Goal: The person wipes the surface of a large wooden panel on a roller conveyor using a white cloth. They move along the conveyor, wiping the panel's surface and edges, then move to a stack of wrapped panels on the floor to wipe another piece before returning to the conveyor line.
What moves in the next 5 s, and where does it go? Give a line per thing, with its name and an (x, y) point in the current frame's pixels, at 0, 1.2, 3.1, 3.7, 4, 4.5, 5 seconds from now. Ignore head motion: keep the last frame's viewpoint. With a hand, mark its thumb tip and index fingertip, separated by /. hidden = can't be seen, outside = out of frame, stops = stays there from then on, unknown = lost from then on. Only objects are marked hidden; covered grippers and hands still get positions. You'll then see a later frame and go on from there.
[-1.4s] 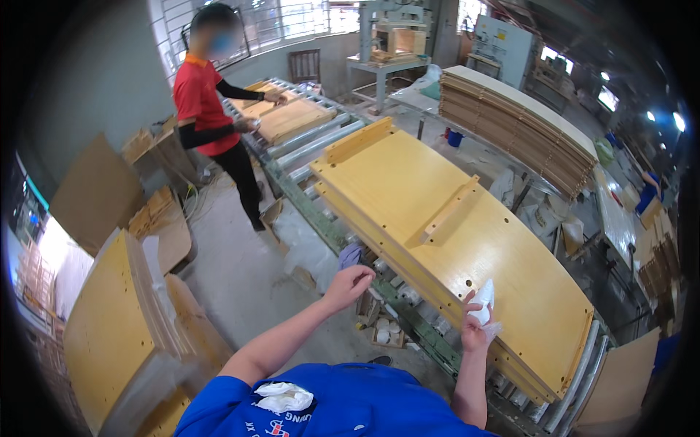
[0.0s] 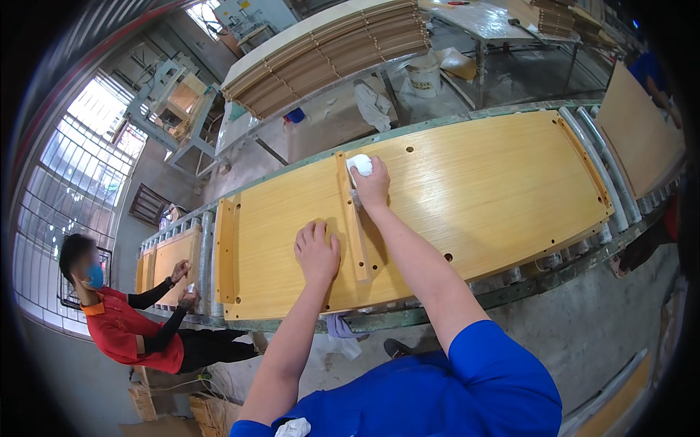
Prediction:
white cloth-like wad with pointed tip: (360, 165) (380, 268) (358, 156) (362, 182) (368, 202) (377, 248) (387, 282)
right hand: (352, 166)/(365, 160) (384, 277)/(387, 270) (352, 157)/(361, 154) (360, 185)/(364, 181) (365, 207)/(370, 206) (378, 255)/(381, 253) (386, 284)/(395, 286)

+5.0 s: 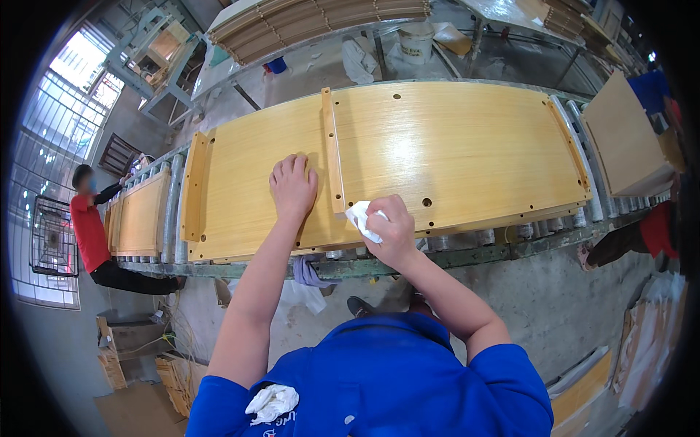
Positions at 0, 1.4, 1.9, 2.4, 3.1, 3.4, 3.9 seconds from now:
white cloth-like wad with pointed tip: (365, 220) (354, 102) (359, 117) (369, 163) (377, 201) (378, 204) (397, 179)
right hand: (364, 221)/(373, 223) (354, 89)/(366, 93) (357, 105)/(371, 110) (368, 150)/(381, 156) (376, 188)/(392, 191) (377, 193)/(392, 195) (391, 159)/(383, 159)

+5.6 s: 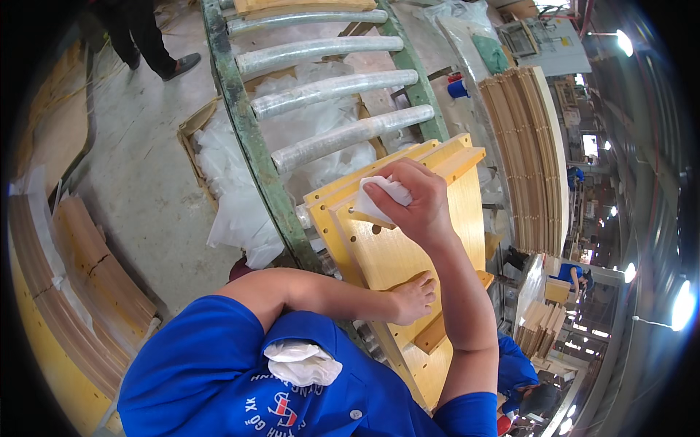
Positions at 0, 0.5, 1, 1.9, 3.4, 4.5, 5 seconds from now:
white cloth-like wad with pointed tip: (378, 196) (446, 167) (454, 158) (457, 153) (481, 139) (487, 135) (451, 169)
left hand: (417, 314)/(426, 304) (416, 317)/(420, 311) (417, 319)/(419, 313) (415, 318)/(419, 311) (414, 324)/(417, 318) (412, 326)/(413, 322) (413, 321)/(415, 316)
right hand: (372, 186)/(385, 185) (444, 155)/(454, 155) (449, 145)/(460, 146) (467, 139)/(471, 149) (483, 125)/(492, 134) (496, 123)/(504, 128) (458, 150)/(458, 148)

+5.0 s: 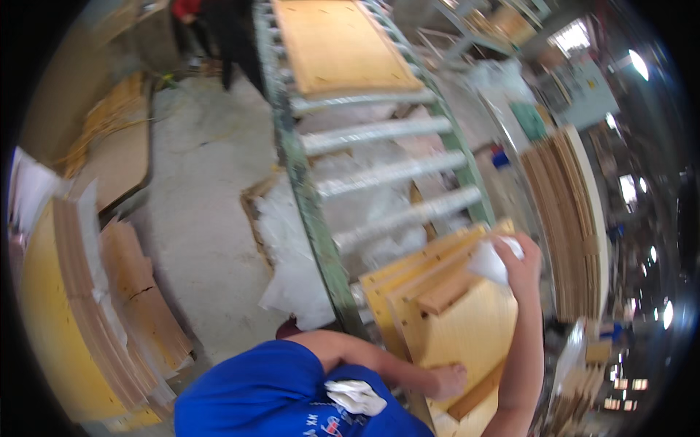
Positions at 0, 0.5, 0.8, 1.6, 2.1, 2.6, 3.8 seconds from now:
white cloth-like wad with pointed tip: (492, 259) (466, 277) (474, 264) (525, 216) (545, 272) (488, 365) (454, 349)
left hand: (448, 392)/(450, 388) (444, 395)/(451, 389) (445, 395)/(452, 388) (446, 397)/(452, 391) (447, 397)/(456, 390) (448, 379)/(453, 370) (262, 319)/(259, 311)
right hand: (498, 242)/(499, 239) (464, 262)/(470, 264) (471, 250)/(481, 251) (523, 204)/(529, 200) (555, 274)/(548, 260) (497, 361)/(497, 349) (477, 353)/(475, 342)

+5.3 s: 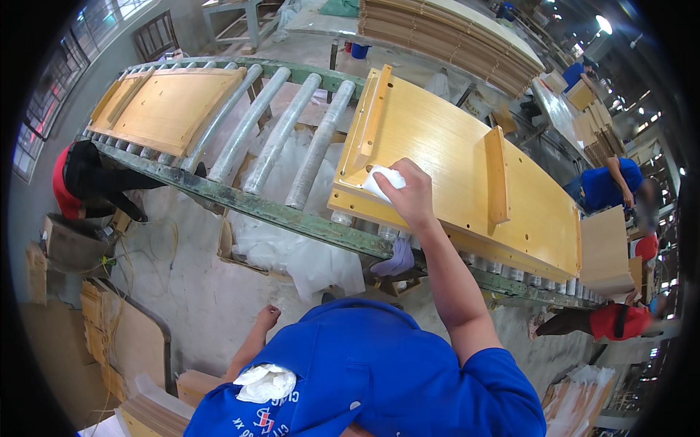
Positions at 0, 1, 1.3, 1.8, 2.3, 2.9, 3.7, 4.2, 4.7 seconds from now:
white cloth-like wad with pointed tip: (382, 182) (475, 224) (485, 229) (486, 230) (512, 242) (536, 255) (546, 260) (563, 270) (563, 270)
left hand: (283, 307)/(281, 308) (304, 295)/(299, 294) (307, 294)/(301, 292) (312, 296)/(306, 293) (327, 295)/(321, 292) (352, 294)/(344, 290) (377, 292)/(370, 288) (395, 293)/(388, 287) (403, 291)/(396, 288)
right hand: (378, 175)/(391, 178) (475, 217)/(484, 224) (485, 221)/(495, 232) (486, 224)/(496, 234) (513, 237)/(519, 248) (539, 249)/(542, 260) (549, 255)/(551, 265) (567, 264)/(567, 272) (565, 265)/(567, 272)

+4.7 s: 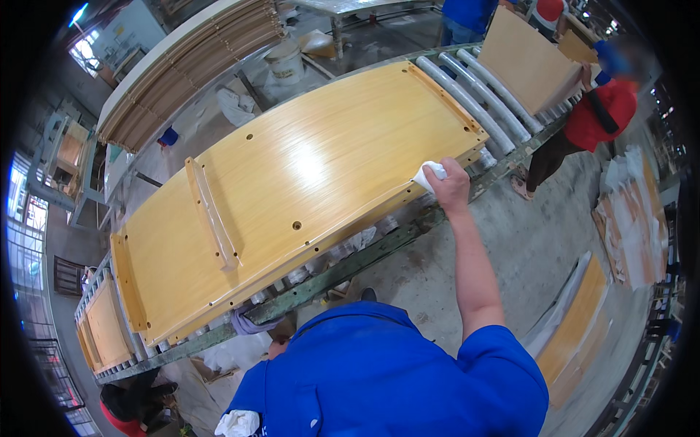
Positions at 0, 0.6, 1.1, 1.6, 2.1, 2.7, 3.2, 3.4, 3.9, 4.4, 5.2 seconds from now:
white cloth-like wad with pointed tip: (429, 175) (467, 153) (491, 140) (485, 137) (497, 135) (295, 314) (301, 383) (305, 385) (393, 398) (386, 415) (375, 427)
left hand: (289, 335)/(286, 333) (287, 335)/(284, 334) (288, 333)/(284, 332) (292, 339)/(288, 339) (299, 332)/(295, 328) (283, 400)/(279, 397) outside outside outside stops
right hand: (425, 166)/(439, 170) (467, 144)/(477, 149) (490, 131)/(498, 137) (485, 127)/(496, 128) (505, 129)/(500, 116) (285, 294)/(278, 314) (284, 367)/(286, 387) (289, 370)/(293, 390) (372, 389)/(374, 399) (375, 403)/(374, 422) (364, 420)/(355, 433)

